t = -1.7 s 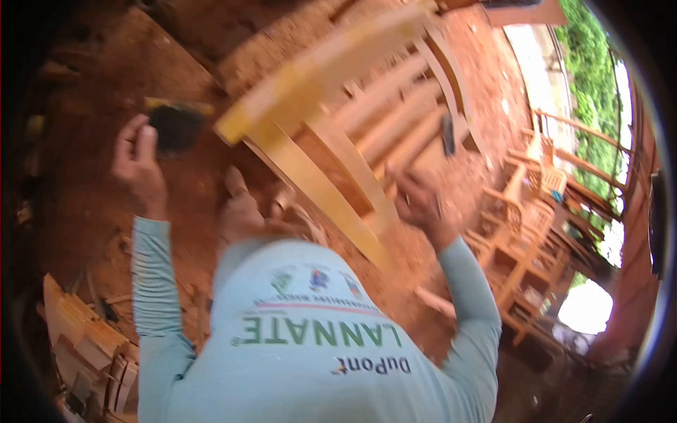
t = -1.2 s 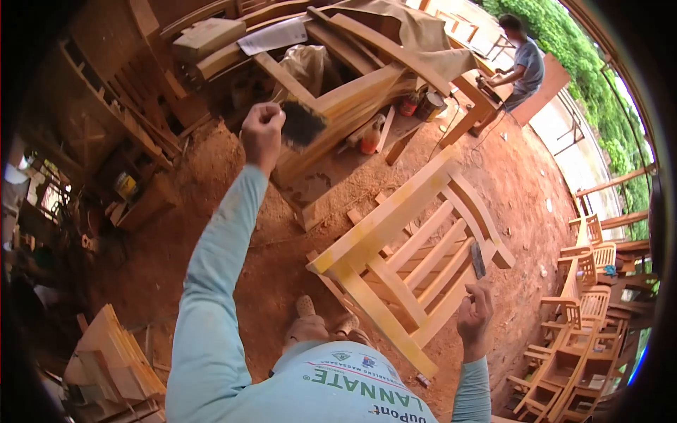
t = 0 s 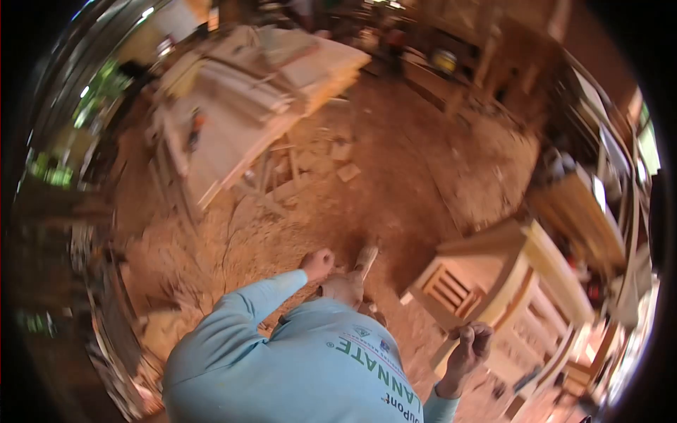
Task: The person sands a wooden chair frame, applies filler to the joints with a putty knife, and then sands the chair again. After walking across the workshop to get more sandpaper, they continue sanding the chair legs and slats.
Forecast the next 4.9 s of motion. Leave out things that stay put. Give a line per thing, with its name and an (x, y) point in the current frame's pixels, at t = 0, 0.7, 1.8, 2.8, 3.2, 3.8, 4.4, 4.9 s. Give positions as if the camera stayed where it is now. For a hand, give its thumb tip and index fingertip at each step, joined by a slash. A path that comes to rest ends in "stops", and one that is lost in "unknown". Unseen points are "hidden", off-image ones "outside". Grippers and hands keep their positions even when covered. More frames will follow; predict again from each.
left hand: (332, 258)/(330, 258) (216, 336)/(218, 342) (160, 291)/(161, 295) (103, 222)/(106, 223) (98, 205)/(101, 206) (109, 213)/(110, 214) (99, 182)/(101, 184) (106, 179)/(107, 182)
right hand: (474, 327)/(470, 333) (223, 262)/(224, 261) (142, 202)/(144, 201) (142, 212)/(143, 217) (125, 171)/(123, 179) (113, 173)/(114, 174) (128, 166)/(128, 166) (122, 135)/(123, 136)

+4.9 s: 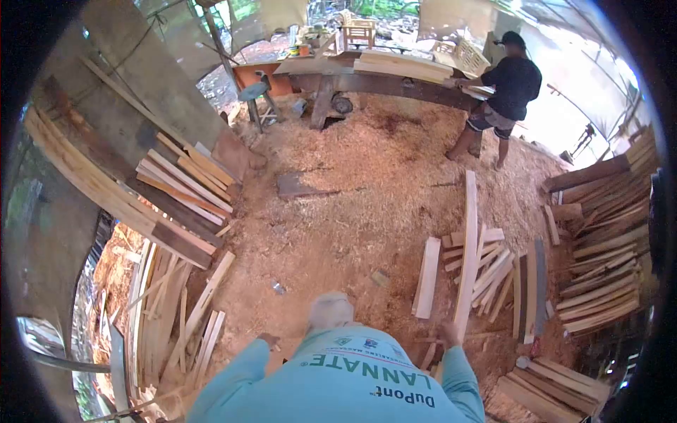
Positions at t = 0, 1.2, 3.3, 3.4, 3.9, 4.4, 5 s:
left hand: (283, 344)/(277, 342) (437, 122)/(430, 131) (540, 140)/(537, 141) (534, 143)/(532, 144) (536, 105)/(534, 107) (531, 113)/(529, 117) (545, 78)/(544, 80)
right hand: (437, 324)/(435, 325) (495, 213)/(494, 215) (583, 173)/(584, 173) (579, 160)/(579, 160) (560, 159)/(561, 161) (555, 113)/(555, 113) (569, 70)/(571, 69)

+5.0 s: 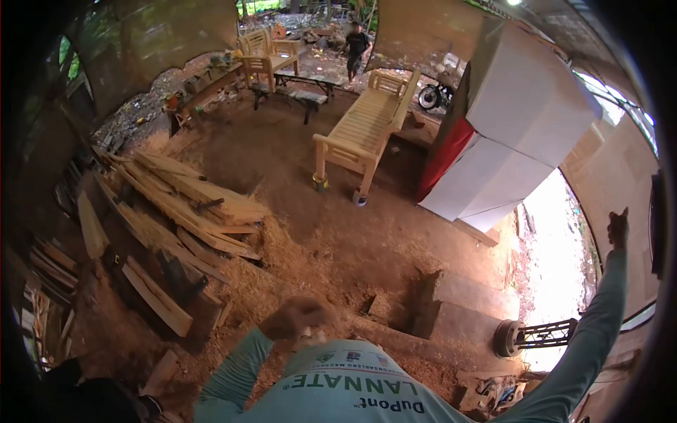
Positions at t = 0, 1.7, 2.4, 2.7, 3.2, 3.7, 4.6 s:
left hand: (326, 320)/(325, 323) (344, 418)/(374, 410) (359, 417)/(372, 409) (353, 417)/(371, 408) (349, 422)/(370, 416) outside outside/(340, 418)
right hand: (608, 210)/(618, 206) (436, 352)/(440, 348) (416, 345)/(417, 348) (414, 359)/(416, 358) (410, 352)/(409, 352) stops

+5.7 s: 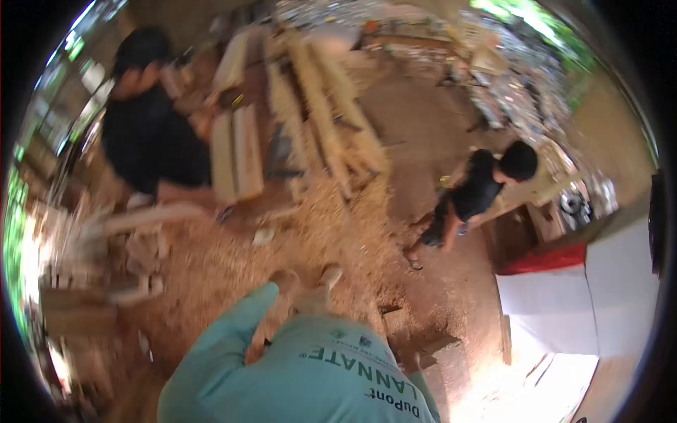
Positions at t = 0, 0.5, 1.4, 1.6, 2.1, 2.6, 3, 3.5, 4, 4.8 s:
left hand: (298, 284)/(294, 285) (249, 369)/(252, 362) (196, 364)/(199, 365) (187, 344)/(189, 346) (143, 287)/(145, 288) (114, 241)/(116, 243) (106, 191)/(108, 193) (111, 183)/(112, 186) (109, 163)/(111, 166) (121, 170)/(118, 178)
right hand: (401, 350)/(397, 353) (394, 332)/(393, 338) (198, 267)/(199, 263) (189, 249)/(190, 246) (142, 202)/(146, 201) (171, 171)/(173, 169) (160, 167)/(165, 165) (146, 112)/(148, 111) (129, 134)/(130, 134) (144, 172)/(145, 172)

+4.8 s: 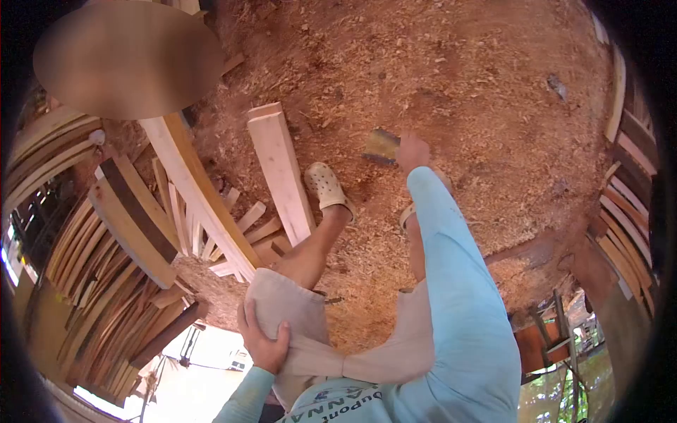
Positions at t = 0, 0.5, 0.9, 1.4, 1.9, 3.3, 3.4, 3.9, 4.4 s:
square dark metal scraper: (383, 147) (496, 127) hidden hidden hidden hidden hidden hidden hidden
left hand: (285, 326)/(252, 301) (313, 343)/(281, 318) outside unknown
right hand: (402, 146)/(406, 136) (519, 192)/(514, 183) (628, 311)/(624, 311) unknown

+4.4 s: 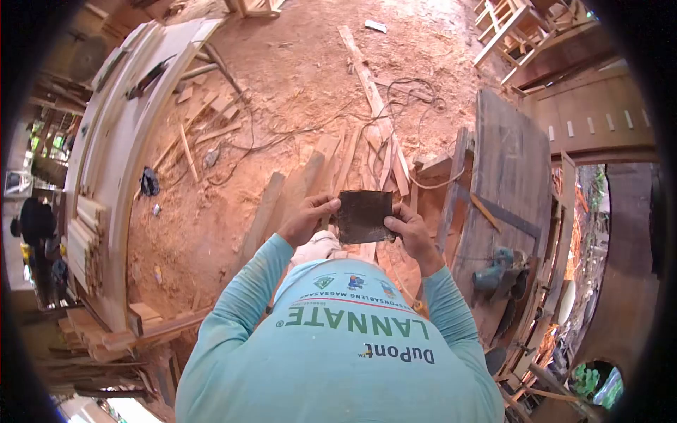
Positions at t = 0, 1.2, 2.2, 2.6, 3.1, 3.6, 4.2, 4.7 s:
square dark metal scraper: (365, 216) outside outside outside outside outside outside outside
left hand: (334, 198)/(344, 201) outside outside outside outside outside outside outside
right hand: (387, 219)/(385, 214) outside outside outside outside outside outside outside

